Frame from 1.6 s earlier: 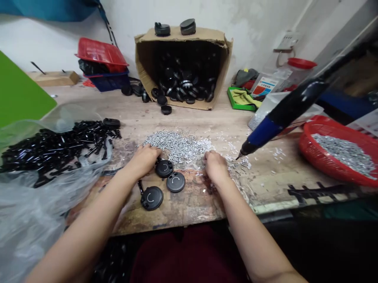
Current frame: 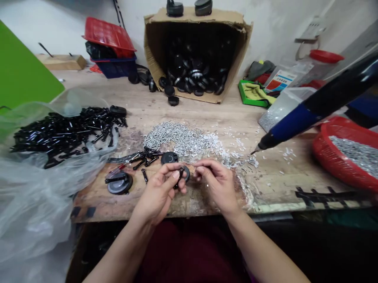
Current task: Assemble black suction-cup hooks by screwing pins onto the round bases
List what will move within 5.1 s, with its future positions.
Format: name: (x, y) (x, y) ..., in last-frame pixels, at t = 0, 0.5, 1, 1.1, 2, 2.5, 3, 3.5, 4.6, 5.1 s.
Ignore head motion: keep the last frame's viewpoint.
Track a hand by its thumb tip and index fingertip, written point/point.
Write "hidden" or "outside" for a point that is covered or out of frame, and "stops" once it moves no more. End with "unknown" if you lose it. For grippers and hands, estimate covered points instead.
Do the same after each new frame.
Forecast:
round black suction-cup base: (184, 174) (184, 174) (184, 174) (184, 174) (178, 176) (184, 184) (186, 185) (188, 184) (196, 193) (196, 192)
black plastic hook pin: (180, 173) (184, 173) (186, 176) (186, 177) (165, 190) (173, 182) (187, 181) (185, 182) hidden hidden
left hand: (182, 173)/(181, 166) (183, 177)/(182, 171) (185, 178)/(180, 174) (184, 178)/(181, 175) (170, 193)/(171, 186) (178, 182)/(179, 178) (187, 183)/(190, 181) (185, 186)/(188, 183) (188, 191)/(189, 189) (187, 189)/(188, 186)
right hand: (200, 167)/(194, 166) (192, 174)/(191, 173) (193, 173)/(194, 167) (193, 175)/(193, 169) (184, 177)/(177, 172) (188, 181)/(184, 178) (192, 185)/(186, 176) (191, 184)/(186, 176) (188, 209)/(189, 180) (188, 214)/(194, 174)

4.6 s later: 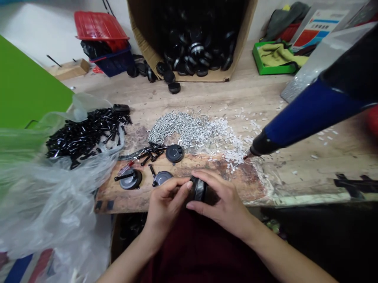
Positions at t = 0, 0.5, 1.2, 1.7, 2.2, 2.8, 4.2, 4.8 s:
round black suction-cup base: (198, 189) (198, 189) (206, 170) (205, 169) (211, 169) (210, 175) (204, 182) (193, 170)
black plastic hook pin: hidden hidden (206, 177) (210, 174) (210, 186) (211, 193) (209, 192) (200, 172)
left hand: (191, 186)/(193, 183) (190, 185)/(191, 181) (183, 141)/(185, 144) (191, 144)/(189, 147) (203, 168)/(206, 169) (201, 180)/(208, 178) (194, 181)/(200, 179) (203, 190)/(197, 159)
right hand: (190, 206)/(191, 176) (191, 212)/(194, 169) (215, 173)/(213, 158) (214, 171)/(212, 157) (215, 175)/(213, 158) (216, 180)/(210, 162) (210, 180)/(200, 164) (200, 172)/(199, 159)

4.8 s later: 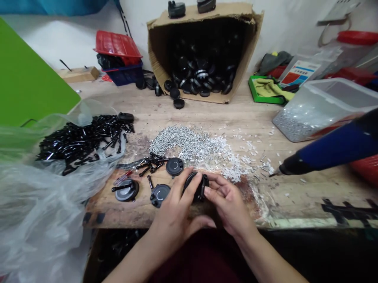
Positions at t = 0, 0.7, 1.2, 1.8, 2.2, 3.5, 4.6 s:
blue and black electric screwdriver: (361, 138) (361, 138) (361, 138) (361, 138) (361, 138) hidden (339, 276)
round black suction-cup base: (196, 186) (155, 177) (155, 176) (161, 179) (163, 186) (192, 197) (191, 198)
black plastic hook pin: (203, 189) hidden hidden hidden hidden (189, 186) (188, 187)
small silver screw: hidden hidden hidden (162, 169) (165, 177) (204, 190) (201, 188)
left hand: (204, 208)/(200, 176) (160, 178)/(161, 168) (160, 174)/(161, 166) (171, 184)/(162, 164) (176, 191)/(163, 168) (203, 197)/(200, 191) (202, 197)/(198, 192)
right hand: (203, 190)/(201, 176) (179, 140)/(176, 141) (175, 141)/(172, 142) (172, 168)/(163, 172) (172, 173)/(170, 174) (261, 213)/(248, 172) unknown

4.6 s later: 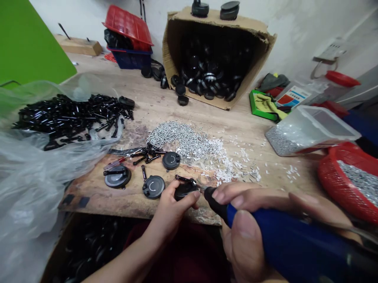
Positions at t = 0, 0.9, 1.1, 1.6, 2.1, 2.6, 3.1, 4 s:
blue and black electric screwdriver: hidden (308, 255) (309, 255) (313, 256) (316, 257) (301, 253) (293, 247) (292, 244)
round black suction-cup base: (186, 191) (185, 193) (185, 193) (185, 193) (186, 194) (183, 196) (183, 196) (184, 200)
black plastic hook pin: (185, 180) (184, 181) (184, 181) (185, 182) (186, 183) (184, 185) (182, 184) (188, 188)
left hand: (198, 191)/(193, 186) (197, 192)/(191, 191) (199, 194)/(194, 191) (198, 192)/(193, 192) (199, 193)/(195, 192) (199, 195)/(192, 196) (198, 196)/(190, 197) (199, 203)/(191, 199)
right hand: (238, 211)/(304, 195) (225, 214)/(260, 207) unknown

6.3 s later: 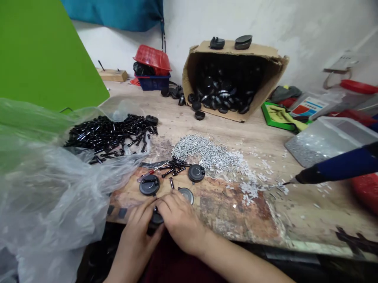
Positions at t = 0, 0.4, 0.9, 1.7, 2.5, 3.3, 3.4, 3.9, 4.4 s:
round black suction-cup base: (156, 215) (153, 198) (154, 197) stops
round black suction-cup base: (197, 172) (197, 172) (197, 172) (196, 174) (217, 201) (221, 202) stops
round black suction-cup base: (185, 196) (185, 196) (187, 198) (192, 196) (205, 197) (208, 193) stops
black plastic hook pin: (155, 209) (151, 192) (156, 190) stops
left hand: (161, 221)/(159, 202) (160, 204)/(159, 190) (186, 200)/(184, 184) (202, 206)/(192, 185) (210, 207)/(213, 189) (193, 165)/(191, 166) (193, 165)/(191, 167) (194, 162)/(193, 163) (213, 172)/(210, 167)
right hand: (162, 209)/(157, 208) (159, 196)/(155, 190) (208, 181)/(200, 175) (203, 169)/(199, 169) (226, 195)/(216, 194) (247, 172)/(241, 171) (248, 171)/(243, 170) (247, 171)/(245, 171) (240, 169)/(238, 169)

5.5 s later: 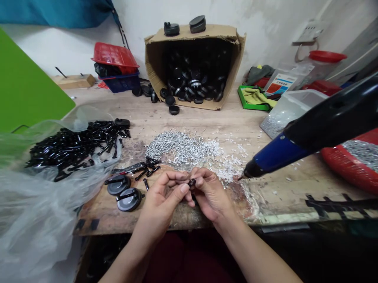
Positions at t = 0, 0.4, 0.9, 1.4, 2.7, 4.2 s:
black plastic hook pin: (191, 183) (188, 179) (186, 187) (200, 189) (200, 185) (184, 187)
left hand: (188, 186)/(185, 180) (187, 183)/(186, 175) (192, 190)/(191, 186) (197, 193)/(200, 189) (198, 189)/(199, 183) (184, 198)/(188, 189)
right hand: (198, 180)/(197, 181) (192, 181)/(191, 175) (207, 187)/(193, 180) (203, 191)/(198, 184) (212, 197)/(213, 178) (191, 205)/(189, 182)

